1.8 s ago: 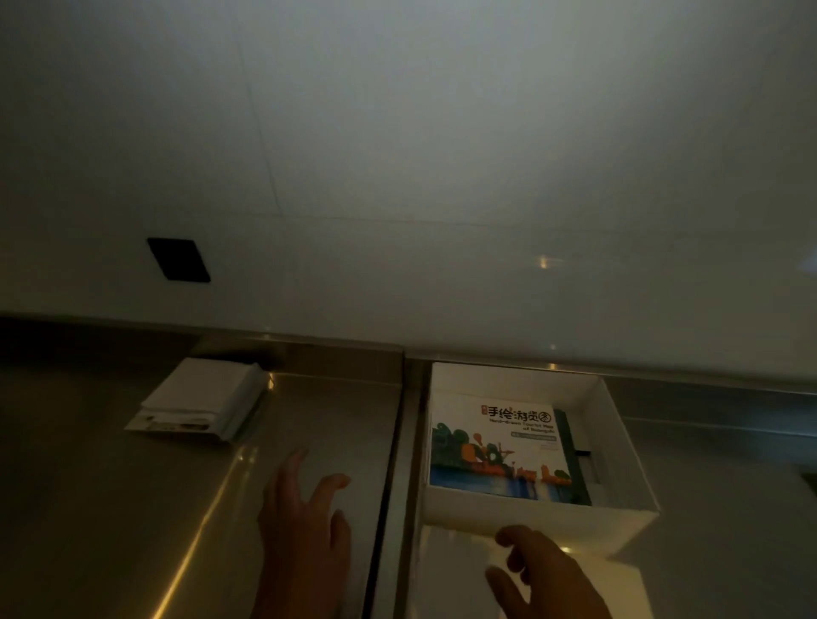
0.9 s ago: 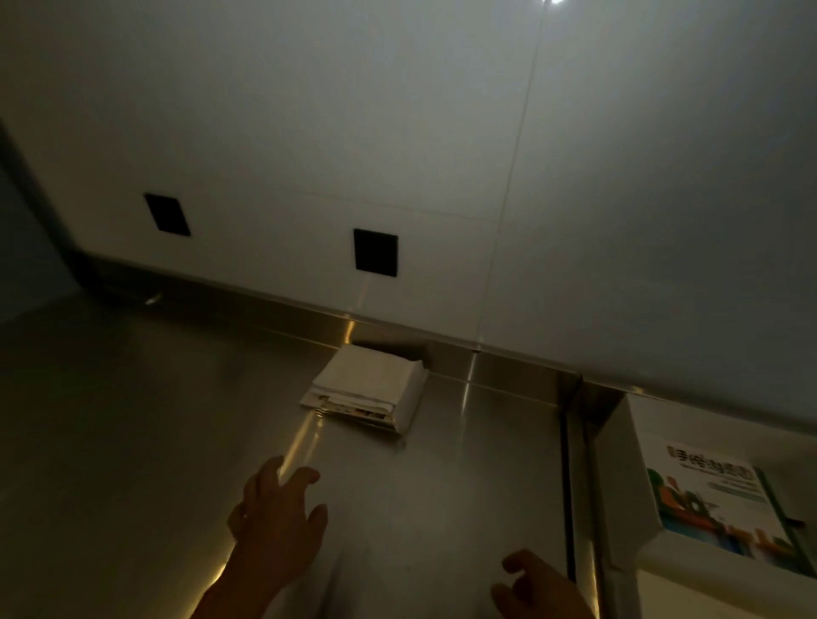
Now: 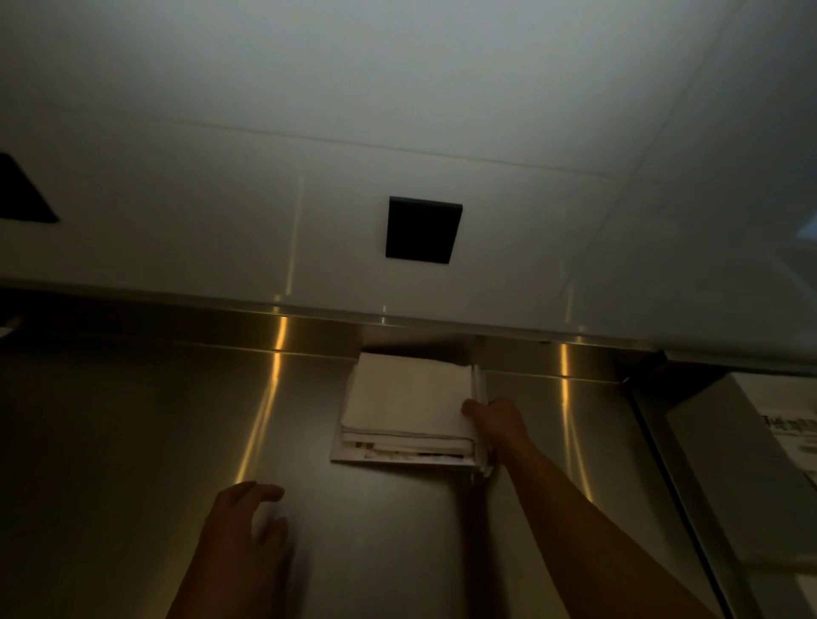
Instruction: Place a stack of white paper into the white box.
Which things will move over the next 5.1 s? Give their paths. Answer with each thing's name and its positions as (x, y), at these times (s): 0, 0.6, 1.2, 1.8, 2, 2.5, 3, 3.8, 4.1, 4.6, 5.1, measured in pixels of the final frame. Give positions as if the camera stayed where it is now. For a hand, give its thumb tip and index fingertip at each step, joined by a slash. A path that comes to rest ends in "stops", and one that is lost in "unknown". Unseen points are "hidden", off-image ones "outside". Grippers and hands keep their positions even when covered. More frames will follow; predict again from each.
stack of white paper: (408, 408) (427, 421) (446, 460) (705, 581) outside outside outside outside outside stops
left hand: (286, 527)/(299, 490) (302, 502)/(310, 476) (318, 535)/(331, 501) (530, 570)/(534, 546) (685, 592)/(635, 543) outside/(752, 512) outside outside/(811, 445) (815, 481)/(792, 447) outside/(809, 461) outside
right hand: (464, 402)/(479, 411) (488, 419)/(494, 430) (484, 459)/(490, 448) (780, 594)/(751, 549) outside outside outside outside outside stops

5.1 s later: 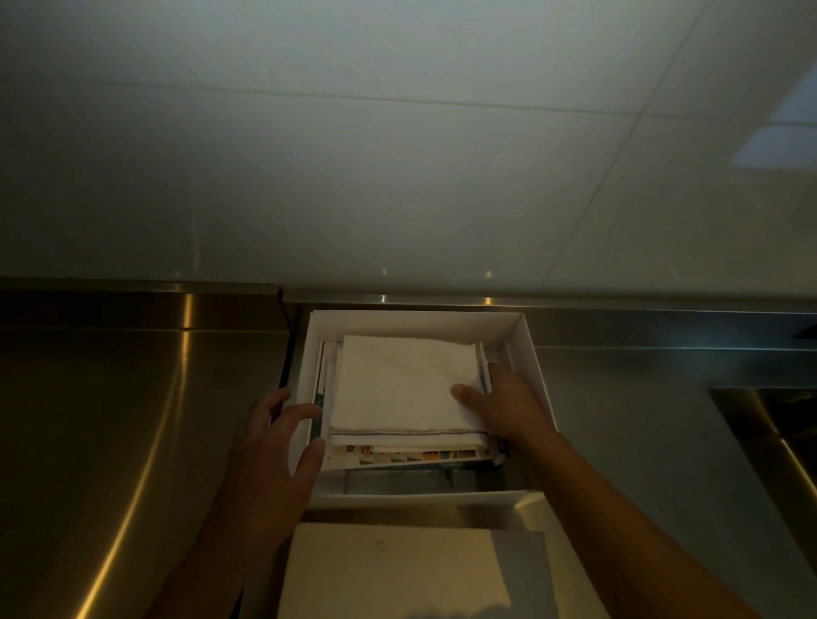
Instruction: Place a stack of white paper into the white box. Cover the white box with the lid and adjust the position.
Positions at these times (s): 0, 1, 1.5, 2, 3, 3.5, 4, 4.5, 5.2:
white box lid: (419, 574) (419, 574) outside outside (431, 374) (431, 386) (431, 377) (428, 383) (424, 395)

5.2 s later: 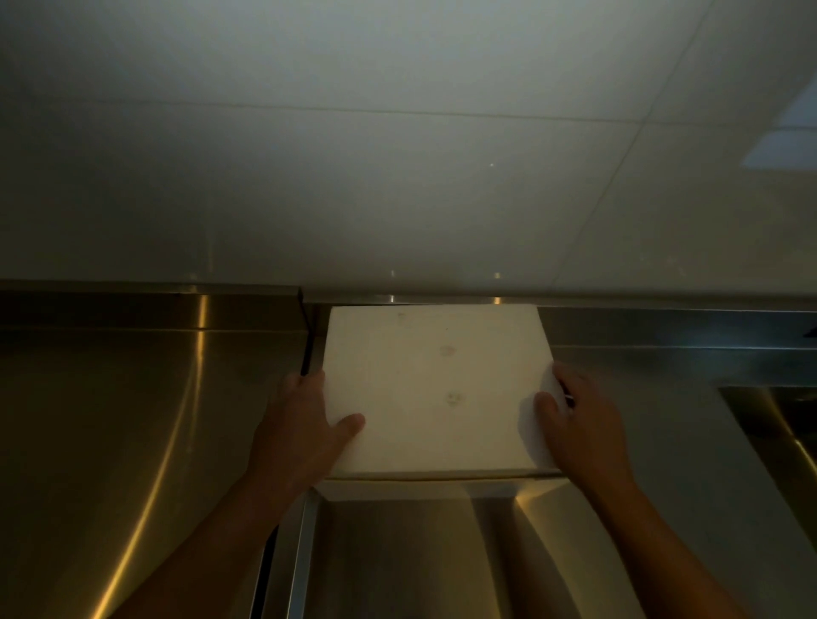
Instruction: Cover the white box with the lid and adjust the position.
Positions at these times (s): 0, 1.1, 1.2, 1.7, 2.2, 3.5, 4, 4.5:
white box: (434, 488) (434, 488) (434, 488) (442, 486) outside hidden hidden outside
white box lid: (438, 389) (434, 393) (434, 392) (437, 392) (400, 459) outside outside outside
left hand: (361, 409)/(321, 367) (345, 376)/(330, 360) (345, 377)/(336, 365) (363, 390)/(351, 378) (296, 463)/(293, 428) outside unknown
right hand: (540, 394)/(551, 369) (517, 369)/(524, 345) (518, 369)/(524, 343) (527, 378)/(513, 384) (512, 446)/(493, 447) outside outside outside

